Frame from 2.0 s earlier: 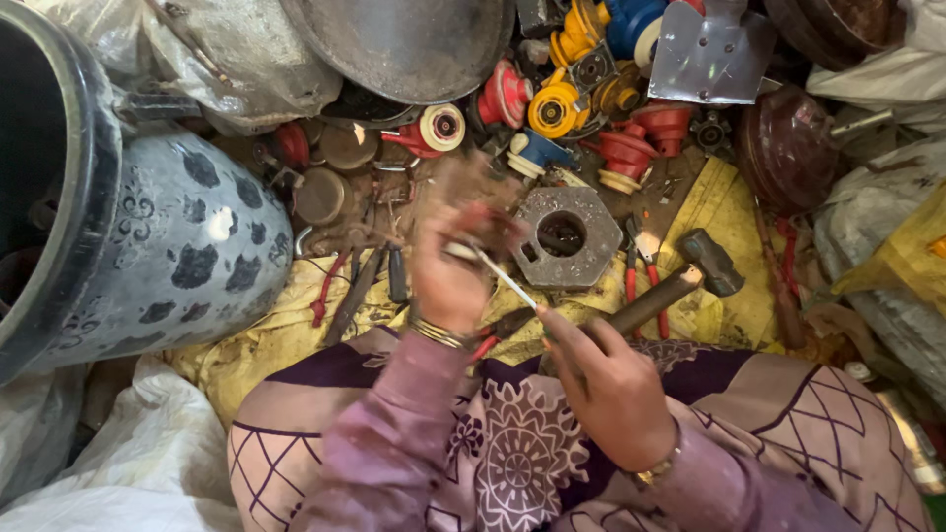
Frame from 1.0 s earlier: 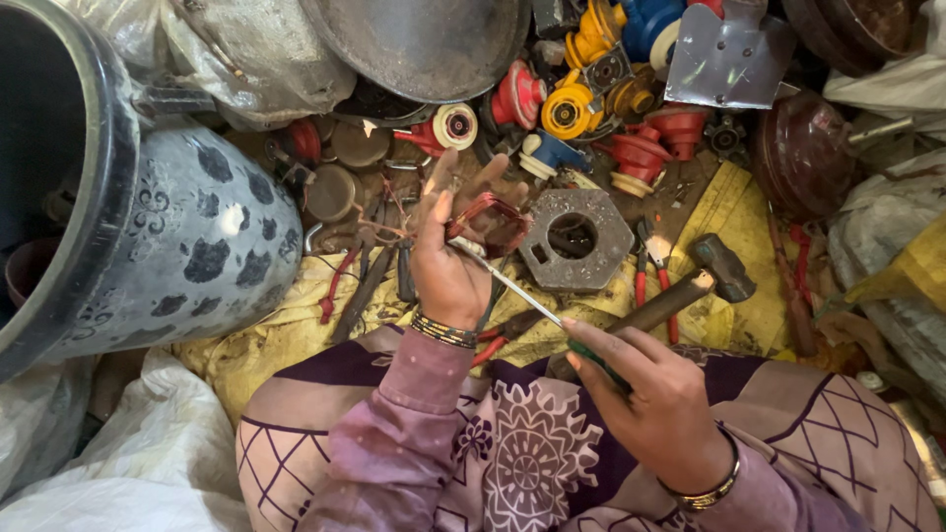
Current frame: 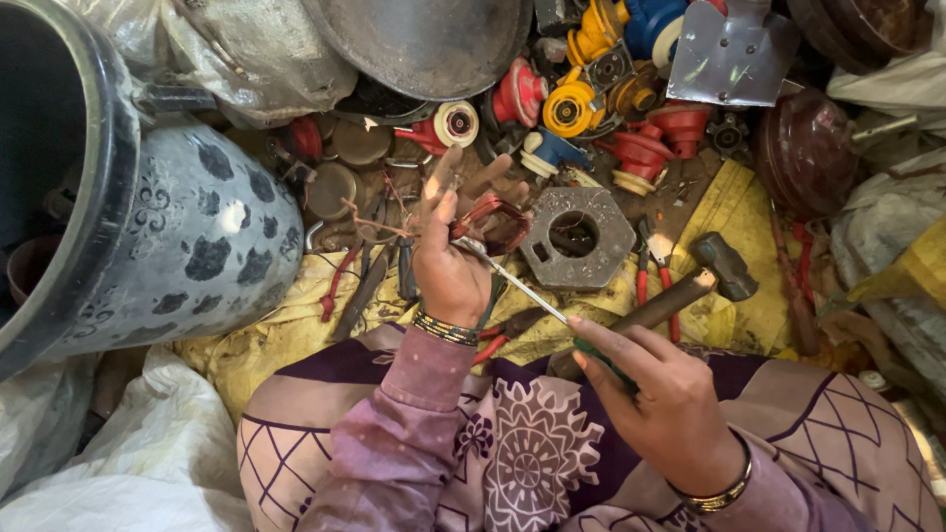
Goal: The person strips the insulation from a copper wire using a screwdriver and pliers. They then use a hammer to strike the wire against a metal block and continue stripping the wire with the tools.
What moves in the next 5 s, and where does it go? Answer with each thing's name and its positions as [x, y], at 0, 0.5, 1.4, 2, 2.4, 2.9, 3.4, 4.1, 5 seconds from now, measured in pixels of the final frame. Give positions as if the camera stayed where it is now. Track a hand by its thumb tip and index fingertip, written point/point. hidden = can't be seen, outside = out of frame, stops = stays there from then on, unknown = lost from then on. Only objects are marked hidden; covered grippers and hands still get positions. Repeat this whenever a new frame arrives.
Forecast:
copper wire coil with white insulation: [489, 226] [489, 229] [456, 226] [454, 267] [464, 270] [562, 301] [585, 285] [538, 246] [556, 229]
long green-handled screwdriver: [556, 313] [556, 317] [587, 314] [604, 310] [684, 287] [600, 314] [629, 323] [810, 282] hidden
wooden-handled hammer: [674, 299] [674, 299] [674, 299] [674, 299] [674, 299] [674, 299] [674, 299] [674, 299] [718, 404]
left hand: [443, 197]/[456, 145] [453, 204]/[459, 146] [429, 205]/[446, 144] [437, 212]/[489, 140] [447, 206]/[499, 150] [522, 230]/[573, 211] [620, 314]/[563, 213] [541, 271]/[509, 217] [546, 232]/[551, 218]
right hand: [584, 359]/[580, 316] [582, 362]/[578, 319] [614, 355]/[610, 313] [641, 354]/[636, 309] [671, 325]/[670, 298] [580, 324]/[602, 296] [636, 297]/[619, 295] [782, 297]/[803, 271] [722, 305]/[712, 297]

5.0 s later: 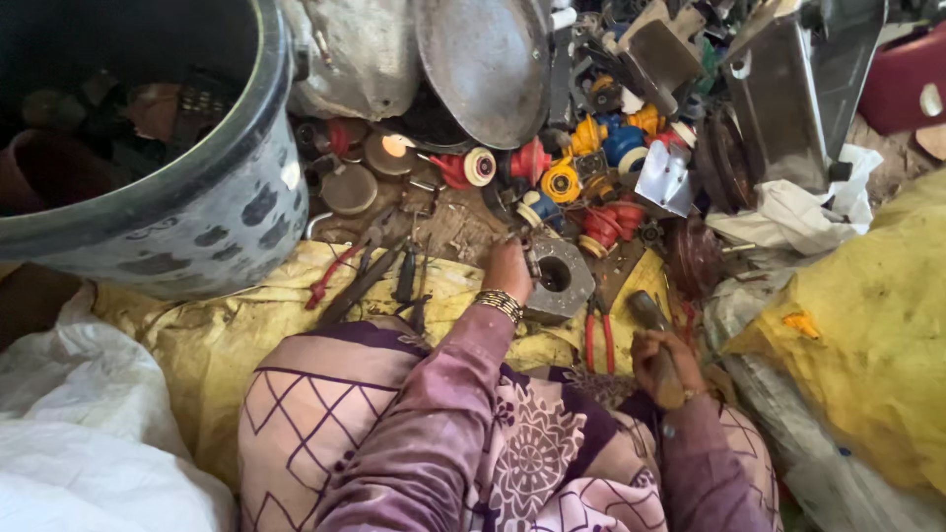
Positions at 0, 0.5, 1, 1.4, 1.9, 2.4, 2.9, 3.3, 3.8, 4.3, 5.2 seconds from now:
wooden-handled hammer: [659, 349] [631, 252] [695, 230] [607, 273] [588, 266] [659, 228] [597, 262] [628, 240] [598, 255] [636, 233] [691, 204]
left hand: [518, 252]/[521, 242] [520, 259]/[518, 243] [531, 266]/[521, 245] [528, 258]/[520, 247] [524, 270]/[505, 269] [507, 249]/[499, 262] [522, 244]/[510, 233] [533, 253]/[518, 248] [519, 248]/[512, 249] [511, 246]/[506, 246] [528, 249]/[516, 245]
right hand: [633, 317]/[623, 314] [601, 308]/[652, 255] [643, 299]/[711, 251] [574, 323]/[599, 273] [556, 324]/[573, 267] [600, 298]/[647, 251] [559, 321]/[575, 269] [580, 308]/[618, 259] [563, 321]/[581, 262] [585, 295]/[617, 252] [622, 292]/[673, 255]

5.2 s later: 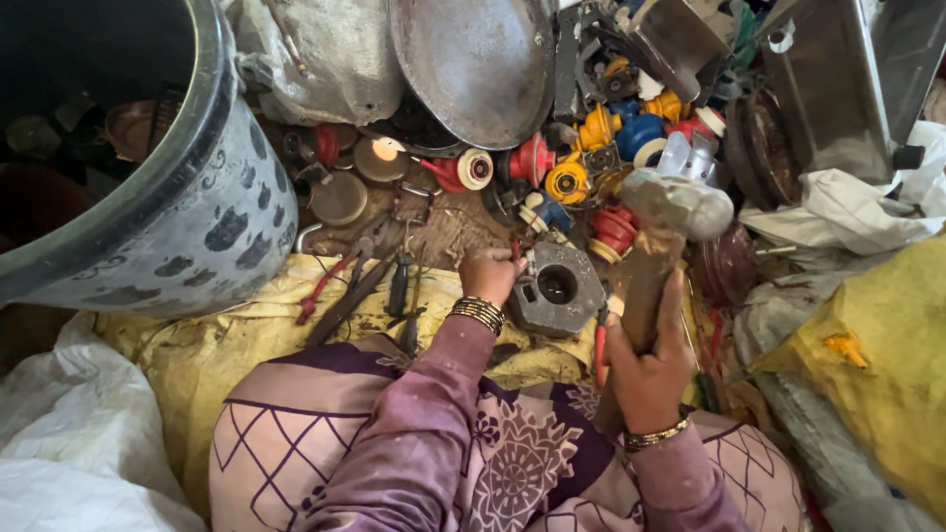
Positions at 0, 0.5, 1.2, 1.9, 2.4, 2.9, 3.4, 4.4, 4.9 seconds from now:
copper wire coil with white insulation: [520, 257] [519, 258] [515, 257] [518, 258] [516, 261] [513, 260] [511, 258] [465, 312] [473, 311]
long green-handled screwdriver: [701, 369] [701, 369] [701, 369] [701, 369] [701, 369] [701, 369] [701, 369] [692, 364] [658, 402]
wooden-handled hammer: [650, 275] [642, 279] [626, 280] [572, 287] [633, 270] [634, 277] [597, 311] [608, 459] [608, 459]
left hand: [524, 261]/[512, 255] [519, 259]/[511, 256] [513, 255]/[507, 251] [514, 260]/[506, 255] [511, 260]/[505, 256] [502, 245]/[499, 258] [498, 244]/[494, 263] [421, 308]/[454, 299] [426, 293]/[461, 281]
right hand: [615, 326]/[673, 288] [611, 329]/[666, 273] [599, 329]/[647, 275] [564, 334]/[585, 285] [599, 320]/[651, 276] [604, 329]/[656, 278] [589, 354]/[611, 313] [674, 380]/[693, 380] [676, 379]/[693, 379]

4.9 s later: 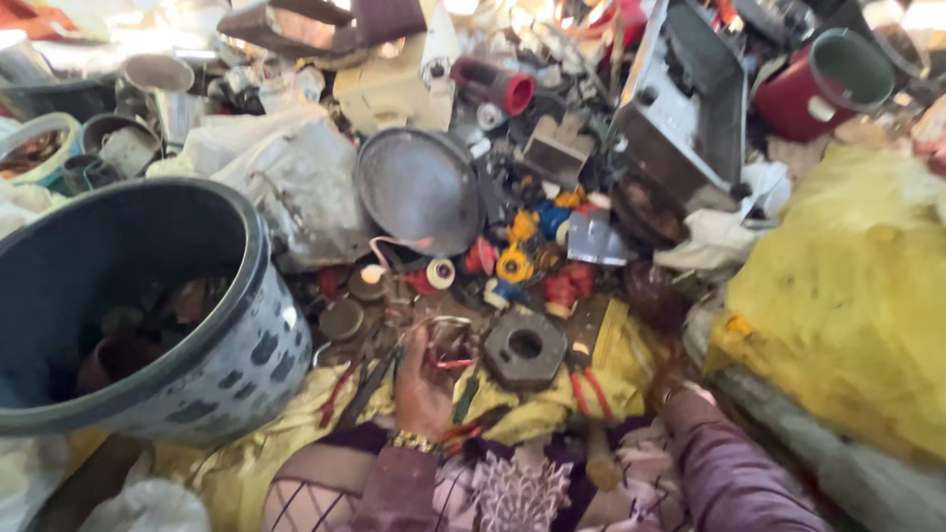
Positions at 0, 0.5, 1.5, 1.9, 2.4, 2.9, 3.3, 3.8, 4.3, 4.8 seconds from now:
copper wire coil with white insulation: [451, 343] [462, 372] [451, 374] [459, 377] [460, 379] [463, 381] [478, 383] [501, 403] [540, 406] [492, 394]
long green-handled screwdriver: [610, 389] [534, 416] [521, 459] [519, 463] [508, 472] [536, 465] [562, 466] [537, 379] [584, 377] [532, 408]
left hand: [416, 336]/[438, 325] [437, 346]/[458, 344] [430, 352]/[446, 351] [447, 353]/[463, 354] [444, 357]/[471, 359] [438, 358]/[461, 359] [454, 369]/[474, 373] [480, 381]/[498, 385] [515, 389]/[541, 405] [464, 361]/[517, 366]
right hand: [647, 391]/[663, 388] [563, 472]/[564, 430] [555, 523]/[548, 472] [553, 520]/[545, 476] [540, 522]/[531, 481] [552, 507]/[550, 466] [572, 494]/[559, 473] [528, 424]/[535, 403] [579, 416]/[582, 399] [549, 456]/[550, 426]

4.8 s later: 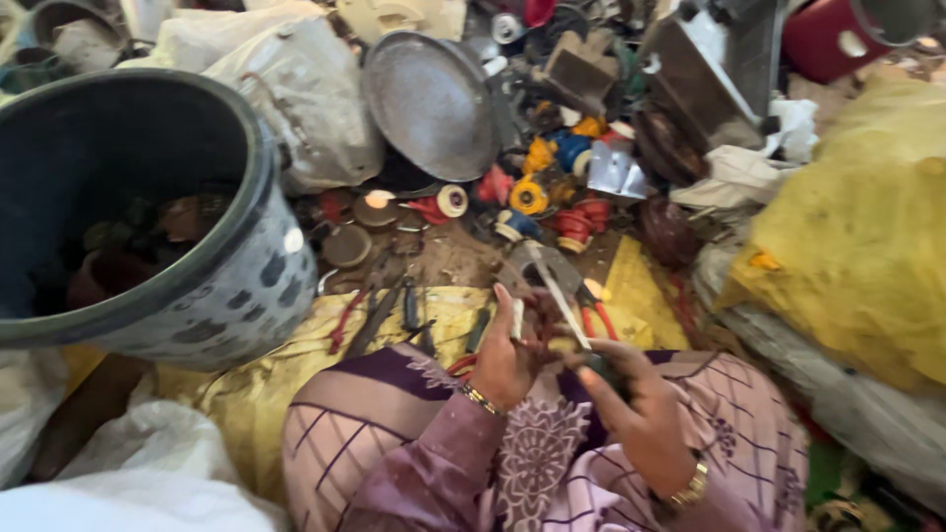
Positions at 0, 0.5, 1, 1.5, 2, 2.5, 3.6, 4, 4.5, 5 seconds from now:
copper wire coil with white insulation: [529, 321] [481, 325] [474, 318] [482, 320] [474, 327] [474, 329] [475, 325] [479, 328] [474, 329] [479, 344]
long green-handled screwdriver: [576, 332] [568, 417] [564, 420] [560, 408] [551, 415] [545, 413] [541, 409] [547, 419] [547, 416] [560, 423]
left hand: [500, 286]/[555, 293] [427, 272]/[468, 308] [427, 274]/[478, 278] [436, 277]/[477, 289] [437, 282]/[464, 302] [438, 286]/[462, 307] [446, 290]/[464, 313] [451, 293]/[468, 317] [434, 270]/[497, 278] [475, 311]/[469, 319]
right hand: [590, 380]/[590, 351] [593, 468]/[588, 424] [588, 473]/[582, 425] [586, 463]/[581, 417] [569, 459]/[562, 419] [564, 459]/[556, 417] [565, 455]/[543, 412] [580, 447]/[545, 418] [579, 452]/[542, 421] [592, 458]/[559, 427]

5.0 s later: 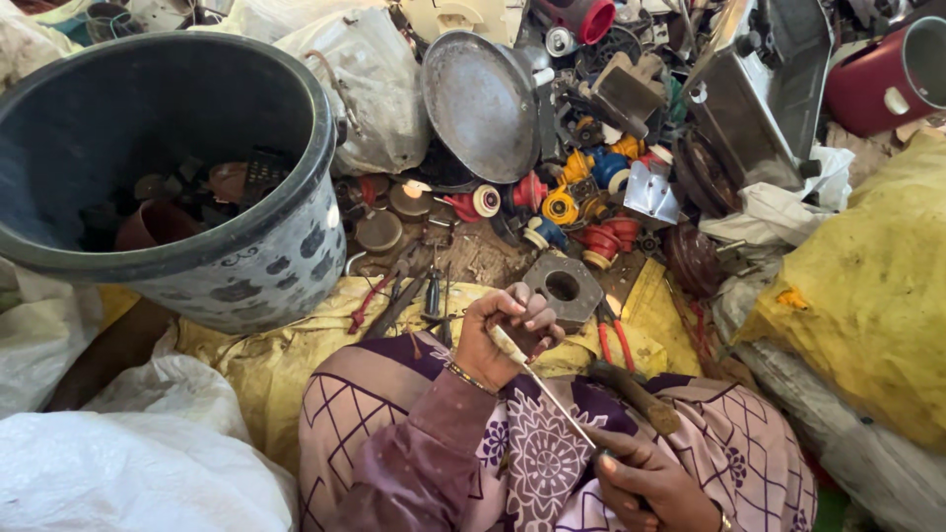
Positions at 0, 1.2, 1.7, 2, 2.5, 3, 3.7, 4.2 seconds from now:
copper wire coil with white insulation: [514, 338] [507, 341] [515, 331] [513, 333] [517, 349] [519, 340] [571, 373] [579, 373]
long green-handled screwdriver: [578, 429] [576, 434] [576, 430] [576, 427] [571, 449] [577, 427] [639, 400] [621, 395]
left hand: [514, 306]/[507, 313] [512, 303]/[510, 313] [520, 304]/[513, 312] [506, 301]/[503, 315] [520, 311]/[516, 317] [507, 303]/[508, 307] [572, 317]/[581, 336] [574, 326]/[577, 342]
right hand: [607, 466]/[576, 432] [601, 477]/[572, 441] [591, 478]/[575, 439] [589, 476]/[584, 431] [584, 501]/[574, 458] [586, 477]/[589, 433] [595, 416]/[629, 424] [595, 407]/[613, 405]

